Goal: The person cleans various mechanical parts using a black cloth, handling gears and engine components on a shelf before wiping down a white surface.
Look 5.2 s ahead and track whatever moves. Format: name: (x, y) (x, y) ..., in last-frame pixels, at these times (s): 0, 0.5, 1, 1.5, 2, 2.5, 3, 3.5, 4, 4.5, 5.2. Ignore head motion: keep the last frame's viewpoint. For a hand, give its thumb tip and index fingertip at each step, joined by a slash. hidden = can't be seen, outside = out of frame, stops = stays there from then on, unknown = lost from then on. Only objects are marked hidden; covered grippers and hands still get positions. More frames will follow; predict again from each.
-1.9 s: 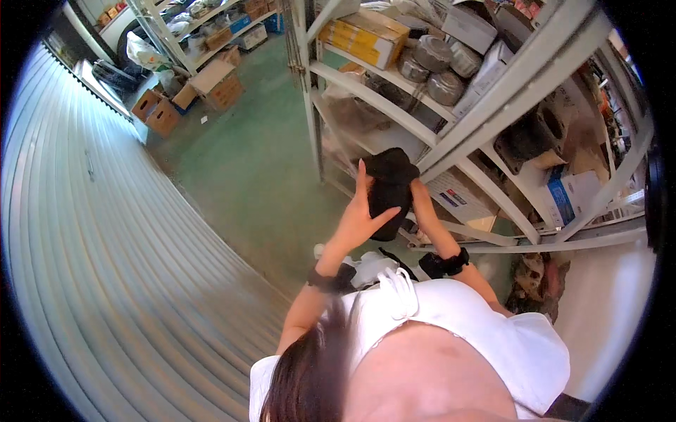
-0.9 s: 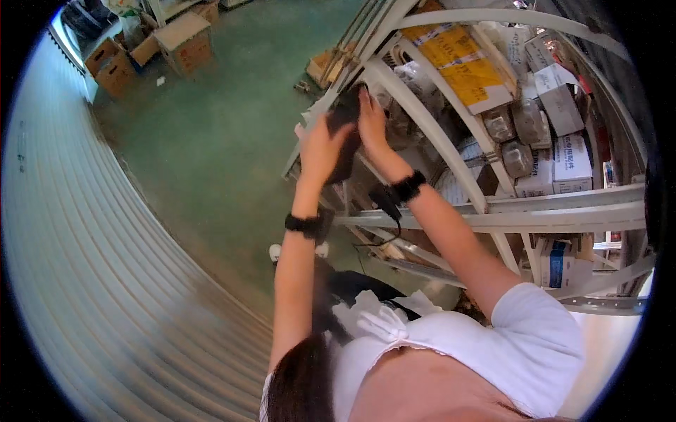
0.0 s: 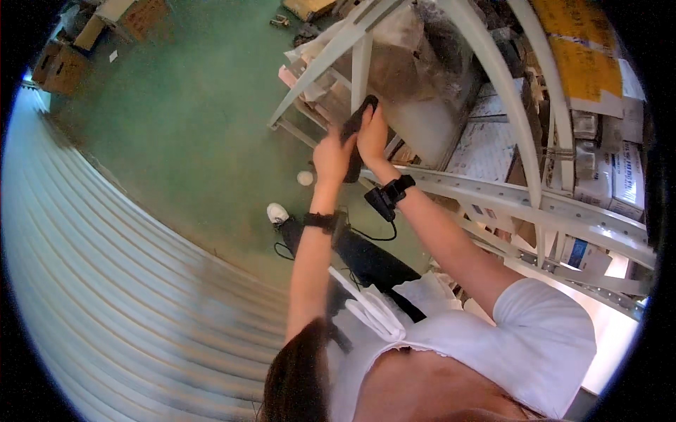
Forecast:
black cloth: (355, 129) (348, 138) (346, 127) (355, 151) (330, 189) (388, 161) (387, 117) (380, 116) (414, 144) (386, 115) (376, 110)
left hand: (356, 137)/(342, 130) (350, 151)/(339, 146) (340, 129)/(331, 123) (353, 152)/(344, 151) (327, 187)/(319, 189) (372, 186)/(369, 165) (395, 144)/(391, 124) (392, 134)/(390, 118) (412, 165)/(423, 154) (379, 127)/(384, 119) (368, 121)/(371, 112)
right hand: (367, 111)/(369, 110) (358, 114)/(362, 115) (346, 105)/(360, 99) (354, 140)/(362, 130) (329, 172)/(333, 178) (398, 167)/(403, 155) (390, 124)/(396, 111) (385, 134)/(390, 114) (415, 197)/(421, 175) (405, 215)/(407, 195) (403, 213)/(403, 194)

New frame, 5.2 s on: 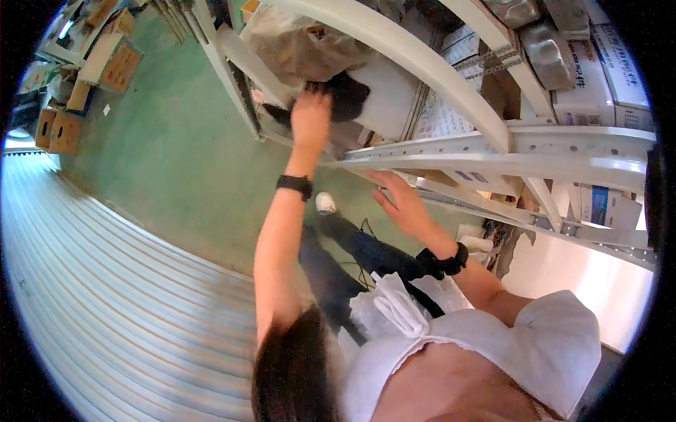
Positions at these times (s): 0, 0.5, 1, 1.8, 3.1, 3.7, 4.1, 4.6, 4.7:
black cloth: (333, 99) (351, 109) (374, 120) (389, 95) (371, 87) (369, 103) (361, 95) (376, 98) (364, 89)
left hand: (328, 112)/(329, 102) (331, 112)/(334, 98) (397, 127)/(403, 113) (415, 78)/(419, 66) (406, 76)/(405, 64) (418, 90)/(416, 73) (397, 65)/(396, 53) (413, 81)/(414, 71) (397, 64)/(394, 58)
right hand: (377, 196)/(372, 176) (381, 189)/(376, 170) (390, 199)/(387, 173) (422, 227)/(423, 207) (393, 220)/(388, 207) (397, 224)/(390, 211) (392, 224)/(386, 211) (396, 225)/(391, 212) (398, 223)/(392, 210)

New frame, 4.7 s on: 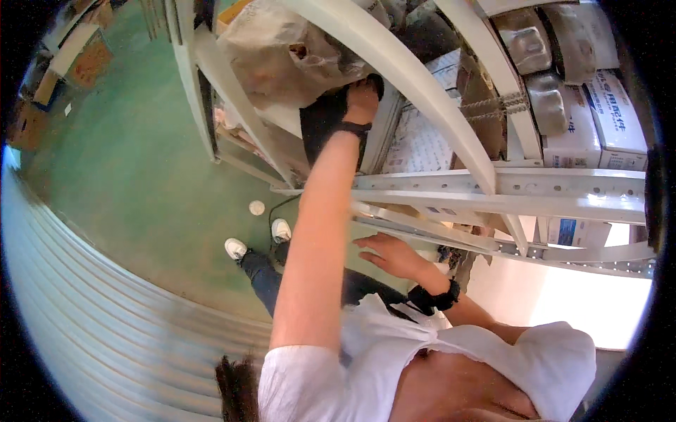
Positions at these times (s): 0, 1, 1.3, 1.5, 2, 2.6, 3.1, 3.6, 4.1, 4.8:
black cloth: (336, 118) (322, 160) (332, 143) (335, 158) (243, 200) (59, 139) (108, 55) (115, 35) outside outside
left hand: (372, 96)/(371, 91) (346, 166)/(357, 158) (366, 137)/(368, 133) (363, 153)/(368, 146) (229, 201)/(220, 186) (23, 176)/(20, 147) (64, 74)/(73, 57) (83, 38)/(96, 32) outside (211, 1)/outside
right hand: (364, 258)/(358, 245) (348, 267)/(344, 245) (332, 244)/(328, 229) (340, 274)/(336, 264) (286, 250)/(281, 233) (132, 194)/(120, 153) (118, 91)/(145, 46) (116, 58)/(153, 12) (168, 7)/outside outside

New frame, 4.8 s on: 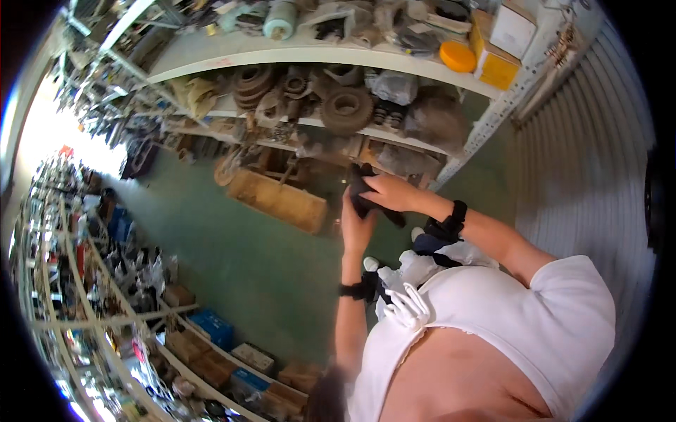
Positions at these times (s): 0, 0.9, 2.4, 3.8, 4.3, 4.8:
black cloth: (365, 195) (431, 147) (417, 151) (422, 153) (434, 144) (415, 144)
brownish plastic bag with parts: (436, 118) (456, 127) hidden (435, 98) stops
left hand: (370, 207)/(352, 189) (432, 159)/(424, 153) (441, 137)/(437, 127) (429, 137)/(424, 124) (459, 136)/(458, 127) (436, 152)/(429, 133)
right hand: (364, 197)/(369, 188) (440, 142)/(454, 148) (460, 191)/(462, 181) (425, 133)/(427, 126) (449, 157)/(454, 149) (433, 146)/(435, 135)

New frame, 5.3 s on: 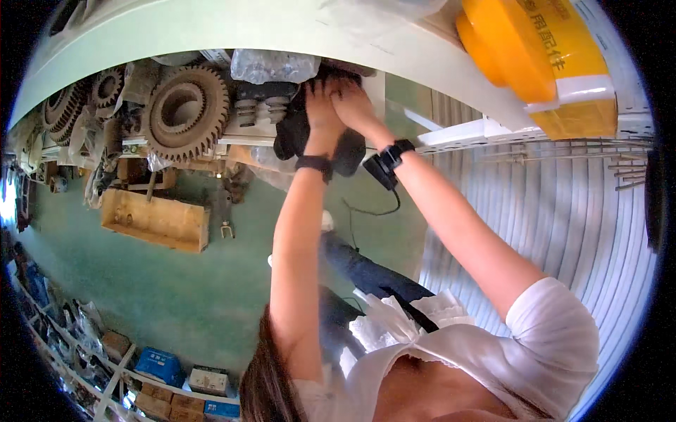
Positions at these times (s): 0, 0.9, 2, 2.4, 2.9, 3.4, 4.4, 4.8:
black cloth: (319, 121) (352, 129) (337, 115) (354, 134) (335, 120) (337, 117) (335, 111) (354, 112)
left hand: (346, 110)/(337, 83) (368, 149)/(366, 126) (364, 119)/(367, 99) (363, 167)/(367, 146) (338, 119)/(330, 97) (355, 105)/(350, 84) (347, 109)/(342, 91) (360, 114)/(360, 94)
right hand: (335, 94)/(339, 86) (343, 139)/(365, 123) (339, 97)/(359, 79) (342, 142)/(365, 118) (297, 107)/(307, 80) (329, 88)/(334, 66) (317, 90)/(329, 66) (331, 93)/(347, 73)

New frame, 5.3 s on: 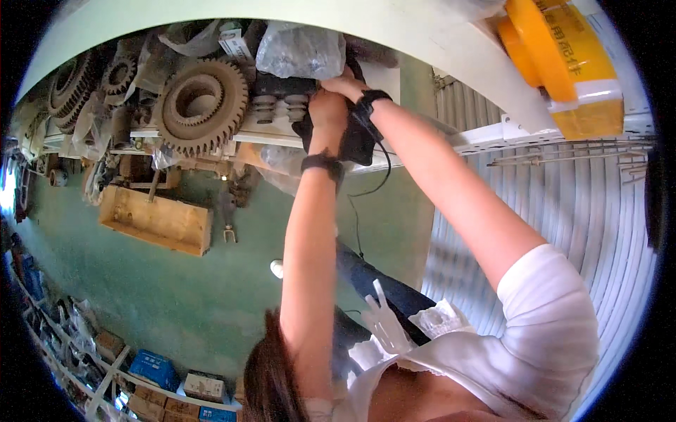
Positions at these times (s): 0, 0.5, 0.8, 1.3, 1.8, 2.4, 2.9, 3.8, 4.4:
black cloth: (340, 116) (345, 118) (343, 119) (364, 118) (332, 120) (362, 135) (291, 145) (353, 145) (378, 154)
left hand: (338, 106)/(335, 100) (348, 137)/(349, 118) (346, 111)/(342, 95) (368, 133)/(371, 121) (337, 135)/(340, 120) (361, 160)/(366, 148) (296, 198)/(298, 186) (338, 189)/(340, 176) (363, 191)/(365, 177)
right hand: (313, 84)/(319, 69) (324, 107)/(326, 86) (318, 79)/(319, 70) (357, 89)/(372, 76) (310, 104)/(314, 87) (348, 121)/(364, 102) (285, 152)/(281, 129) (320, 132)/(328, 111) (363, 123)/(371, 106)

